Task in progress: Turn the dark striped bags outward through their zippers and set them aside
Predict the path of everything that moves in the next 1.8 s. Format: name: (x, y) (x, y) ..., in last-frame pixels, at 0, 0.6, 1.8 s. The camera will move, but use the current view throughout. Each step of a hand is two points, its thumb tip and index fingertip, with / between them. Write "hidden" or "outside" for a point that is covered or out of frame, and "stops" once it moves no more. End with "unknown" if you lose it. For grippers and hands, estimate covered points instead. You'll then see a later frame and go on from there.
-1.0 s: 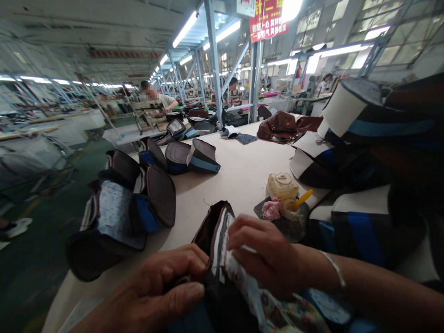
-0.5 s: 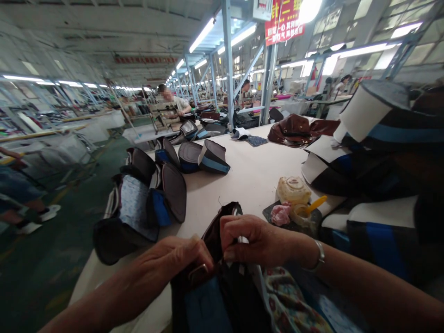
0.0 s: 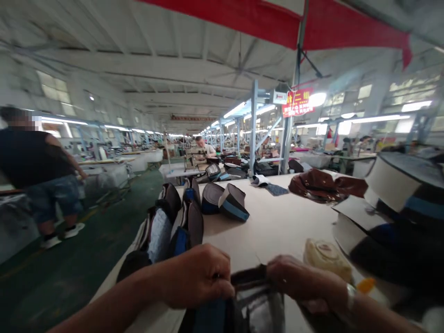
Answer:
dark bag with teal stripe: (236, 303) (239, 288) outside
left hand: (230, 293)/(217, 299) (273, 330)/(273, 285) outside
right hand: (276, 292)/(271, 291) (266, 319)/(256, 313) outside/(299, 332)

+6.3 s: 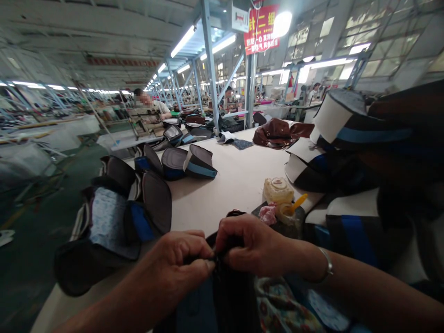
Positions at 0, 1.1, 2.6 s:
left hand: (213, 263)/(202, 285) (206, 262)/(204, 278) (213, 279)/(196, 306)
right hand: (229, 263)/(219, 258) (220, 265)/(217, 257) (220, 288)/(226, 294)

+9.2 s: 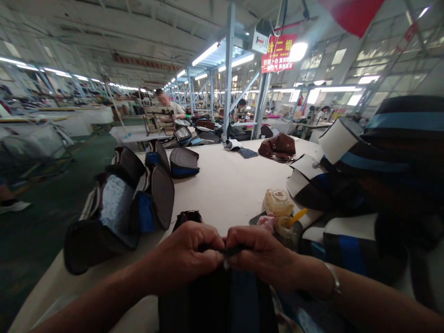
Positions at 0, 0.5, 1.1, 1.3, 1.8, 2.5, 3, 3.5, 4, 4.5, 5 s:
dark bag with teal stripe: (215, 287) (221, 282) (234, 280) (238, 270) (209, 282) (220, 279) (220, 275) (219, 273) (217, 274) (215, 273) (213, 270)
left hand: (221, 260)/(220, 267) (222, 255)/(226, 264) (240, 268)/(217, 283) (233, 241)/(221, 252) (197, 256)/(198, 261) (224, 259)/(207, 267) (218, 256)/(211, 266) (219, 254)/(209, 264) (217, 249)/(211, 262) (219, 249)/(214, 265) (214, 234)/(206, 250)
right hand: (230, 266)/(234, 265) (239, 256)/(235, 258) (244, 257)/(245, 266) (241, 243)/(248, 249) (217, 268)/(221, 258) (223, 268)/(225, 252) (225, 257)/(225, 249) (223, 256)/(224, 248) (227, 246)/(224, 247) (227, 252)/(233, 259) (218, 229)/(219, 231)

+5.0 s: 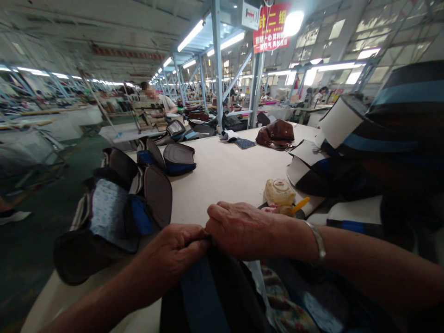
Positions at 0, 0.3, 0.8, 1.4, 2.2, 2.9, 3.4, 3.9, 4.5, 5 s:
dark bag with teal stripe: (212, 282) (211, 284) (210, 281) (214, 277) (216, 284) (208, 279) (207, 279) (227, 275) (215, 281) (214, 280)
left hand: (211, 240)/(204, 258) (210, 248)/(207, 267) (207, 251)/(203, 270) (205, 243)/(204, 260) (221, 261)/(199, 282) (212, 238)/(201, 254) (212, 220)/(217, 212) (215, 209)/(210, 233) (235, 274)/(228, 269) (233, 272)/(228, 270)
right hand: (215, 233)/(216, 234) (215, 230)/(214, 230) (212, 242)/(216, 247) (210, 254)/(214, 248) (231, 253)/(221, 258) (232, 231)/(239, 237) (243, 255)/(256, 255) (253, 258)/(245, 244) (249, 284)/(248, 263) (238, 276)/(240, 262)

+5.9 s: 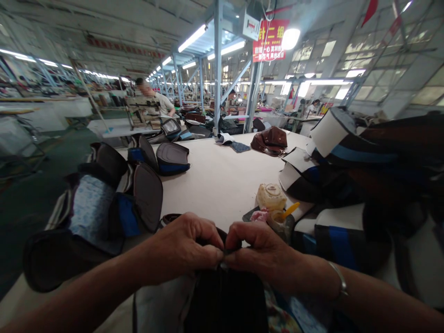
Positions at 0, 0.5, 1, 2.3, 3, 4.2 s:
dark bag with teal stripe: (205, 282) (221, 279) (228, 296) (206, 291) (212, 289) (206, 290)
left hand: (217, 256)/(221, 264) (223, 262)/(228, 276) (232, 281)/(220, 299) (223, 303)/(213, 305) (224, 295)/(211, 297) (216, 268)/(191, 295)
right hand: (228, 261)/(231, 258) (243, 260)/(240, 268) (249, 261)/(241, 263) (228, 329)/(229, 276) (229, 300)/(229, 277) (231, 285)/(226, 288)

